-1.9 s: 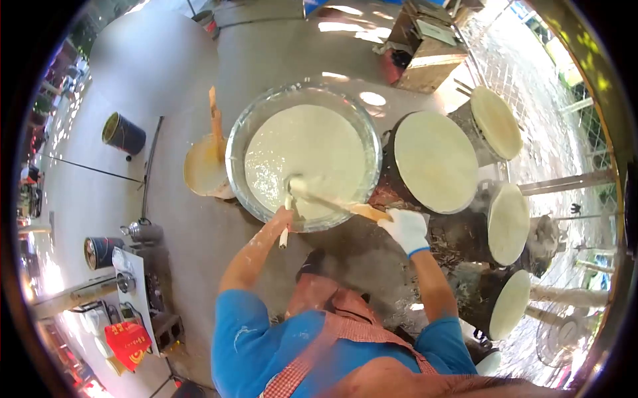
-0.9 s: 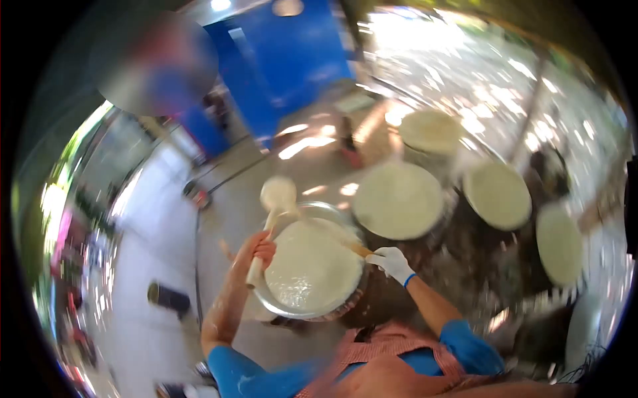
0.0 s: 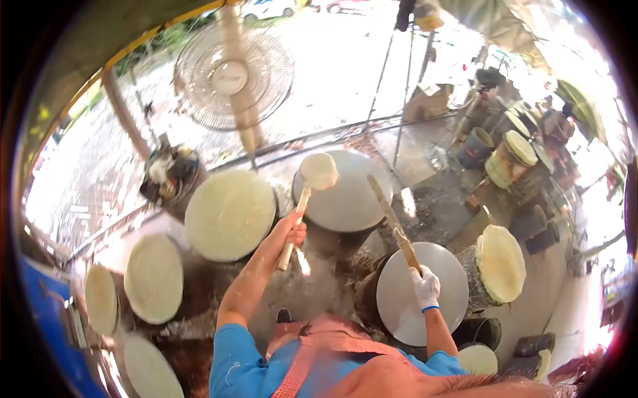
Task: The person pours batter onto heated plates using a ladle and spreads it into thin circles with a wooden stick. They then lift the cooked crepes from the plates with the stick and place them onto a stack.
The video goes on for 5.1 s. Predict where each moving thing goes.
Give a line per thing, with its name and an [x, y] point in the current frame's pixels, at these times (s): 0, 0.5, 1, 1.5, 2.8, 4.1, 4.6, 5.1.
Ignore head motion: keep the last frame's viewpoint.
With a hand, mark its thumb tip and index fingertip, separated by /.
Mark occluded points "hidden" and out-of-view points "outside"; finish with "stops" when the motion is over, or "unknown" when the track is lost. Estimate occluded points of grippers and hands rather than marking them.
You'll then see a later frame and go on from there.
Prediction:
metal ladle with pale handle: [303, 202] [331, 168] [290, 192] [277, 210] [263, 251] [241, 266] [225, 273] [212, 272]
long flat wooden stick: [395, 225] [384, 191] [365, 184] [350, 185] [348, 179] [354, 224] [313, 238] [349, 235]
left hand: [301, 213]/[305, 208] [320, 179]/[327, 162] [280, 209]/[282, 191] [266, 227]/[268, 209] [261, 267]/[254, 248] [239, 292]/[237, 274] [218, 295]/[222, 274] [203, 293]/[215, 279]
right hand: [410, 271]/[414, 267] [379, 227]/[381, 223] [367, 203]/[371, 202] [355, 209]/[355, 208] [379, 196]/[375, 198] [402, 243]/[397, 242] [316, 261]/[321, 256] [341, 259]/[346, 256]

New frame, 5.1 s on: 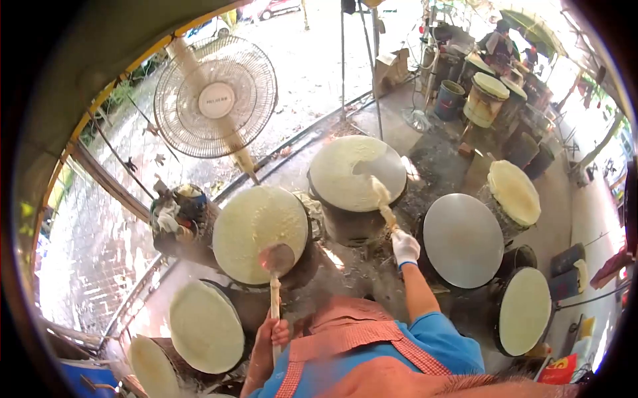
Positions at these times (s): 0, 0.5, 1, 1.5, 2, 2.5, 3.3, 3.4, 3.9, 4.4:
metal ladle with pale handle: [275, 294] [291, 283] [301, 266] [301, 274] [287, 279] [314, 201] [323, 234] [318, 240] [308, 379] outside
long flat wooden stick: [386, 209] [386, 193] [388, 208] [365, 175] [387, 180] [392, 186] [352, 198] [342, 208] [266, 287] [249, 378]
left hand: [275, 318]/[280, 300] [288, 305]/[294, 292] [302, 285]/[308, 276] [298, 289]/[302, 279] [286, 291]/[292, 280] [316, 207]/[311, 216] [318, 234]/[328, 234] [316, 244]/[325, 241] [309, 381]/[311, 372] outside
right hand: [387, 233]/[390, 229] [387, 214]/[389, 212] [397, 226]/[399, 221] [382, 194]/[384, 193] [400, 197]/[403, 194] [405, 202]/[406, 197] [385, 244]/[390, 229] [380, 246]/[384, 231] [315, 286]/[315, 278] [277, 354]/[270, 344]

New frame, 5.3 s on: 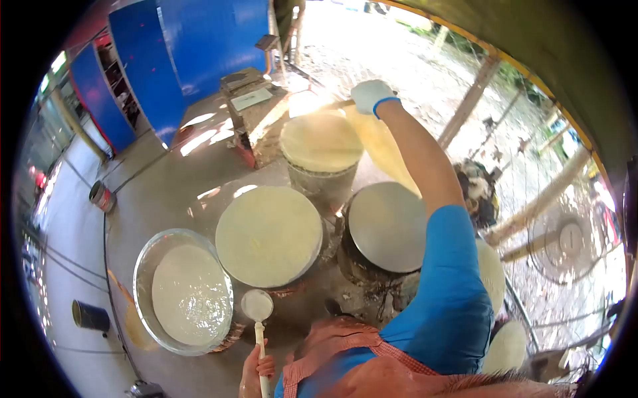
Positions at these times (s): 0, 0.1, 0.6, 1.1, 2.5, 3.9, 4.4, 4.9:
metal ladle with pale handle: [259, 333] [260, 330] [257, 311] [224, 323] [49, 269] outside outside outside
long flat wooden stick: [334, 105] [326, 76] [368, 127] [314, 132] [98, 240] outside outside outside
thin round crepe: [382, 145] [366, 132] [321, 141] [330, 142] stops
left hand: [255, 345]/[264, 339] [256, 341]/[266, 334] [255, 319]/[262, 309] [223, 332]/[230, 322] [58, 290]/[59, 283] outside outside outside
right hand: [365, 101]/[368, 99] [358, 79]/[360, 77] [359, 144]/[357, 147] [328, 160]/[332, 163] [140, 295]/[150, 286] outside outside outside

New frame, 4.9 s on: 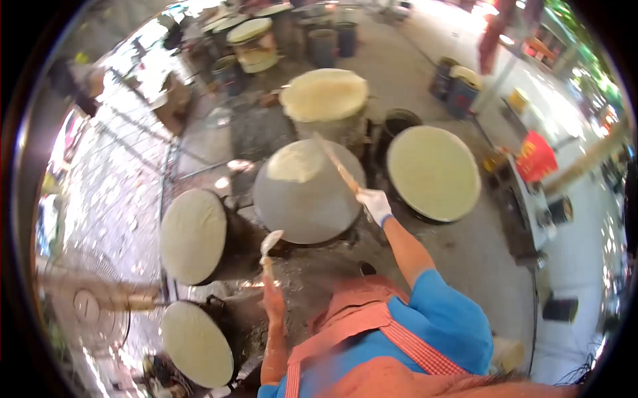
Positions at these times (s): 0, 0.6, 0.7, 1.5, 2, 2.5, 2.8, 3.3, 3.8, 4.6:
metal ladle with pale handle: [267, 265] [286, 300] [290, 306] [303, 318] [304, 327] [305, 341] [299, 349] [301, 362] [303, 354] [314, 322]
long flat wooden stick: [340, 167] [325, 162] [316, 160] [290, 176] [298, 200] [326, 212] [375, 207] [341, 235] [343, 250] [364, 195]
left hand: [277, 289]/[264, 274] [304, 313]/[290, 305] [308, 317]/[294, 310] [324, 326]/[310, 322] [327, 334]/[309, 331] [328, 349]/[308, 345] [315, 358]/[296, 350] [316, 377]/[304, 363] [316, 370]/[312, 363] [326, 335]/[326, 338]
right hand: [351, 200]/[349, 196] [351, 176]/[347, 175] [347, 175]/[342, 174] [332, 164]/[327, 167] [337, 174]/[332, 179] [373, 182]/[368, 185] [417, 239]/[413, 238] [362, 265]/[361, 257] [362, 255]/[361, 249] [384, 218]/[382, 212]

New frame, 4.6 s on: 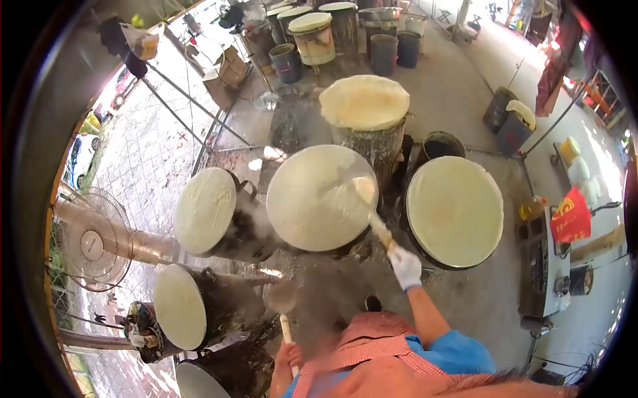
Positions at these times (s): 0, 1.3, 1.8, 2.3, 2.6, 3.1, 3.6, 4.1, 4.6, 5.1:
metal ladle with pale handle: [285, 324] [267, 299] [309, 239] [301, 301] [328, 328] [321, 344] [302, 331] [311, 304] [316, 337] outside
long flat wooden stick: [372, 217] [367, 200] [344, 239] [331, 263] [380, 259] [434, 205] [383, 79] [416, 51] [394, 62] [263, 397]
thin round crepe: [455, 211] [455, 211] [455, 211] [455, 211] [455, 211] [455, 200] [455, 119] [361, 83] [355, 103] [355, 103]
left hand: [292, 340]/[291, 343] [266, 306]/[267, 308] [312, 242]/[309, 249] [296, 304]/[310, 297] [322, 336]/[336, 329] [315, 350]/[327, 344] [299, 338]/[308, 332] [311, 309]/[318, 297] [320, 347]/[326, 336] outside
right hand: [385, 246]/[386, 239] [387, 223]/[386, 216] [372, 270]/[375, 263] [370, 305]/[378, 289] [424, 286]/[433, 280] [477, 222]/[478, 219] [453, 76]/[452, 75] [408, 80]/[407, 85] [398, 100]/[404, 104] [292, 367]/[288, 362]

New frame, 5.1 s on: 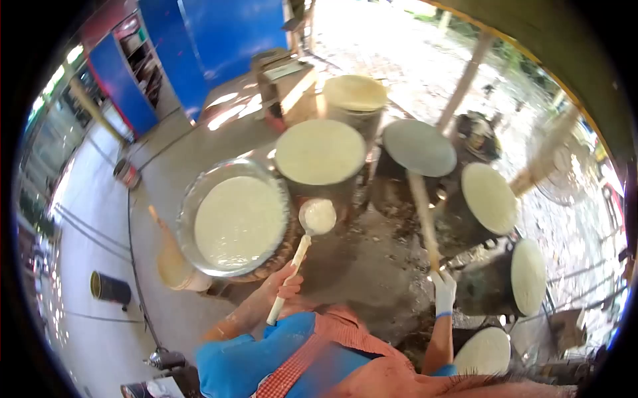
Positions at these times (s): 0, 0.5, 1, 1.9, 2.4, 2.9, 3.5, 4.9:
metal ladle with pale handle: [299, 254] [231, 253] [151, 159] [341, 172] [423, 133] [412, 105] [374, 152] [372, 190]
long flat wooden stick: [425, 221] [257, 218] [217, 143] [376, 196] [453, 149] [449, 146] [431, 138] [427, 142]
left hand: [293, 267]/[303, 260] [236, 252]/[238, 251] [150, 161]/[155, 159] [337, 171]/[346, 172] [425, 140]/[422, 137] [409, 118]/[409, 104] [368, 164]/[368, 151] [377, 197]/[371, 195]
right hand: [434, 276]/[434, 273] [280, 219]/[292, 214] [262, 166]/[269, 156] [406, 225]/[406, 229] [464, 182]/[467, 177] [451, 168]/[452, 168] [441, 156]/[441, 157] [453, 155]/[448, 156]

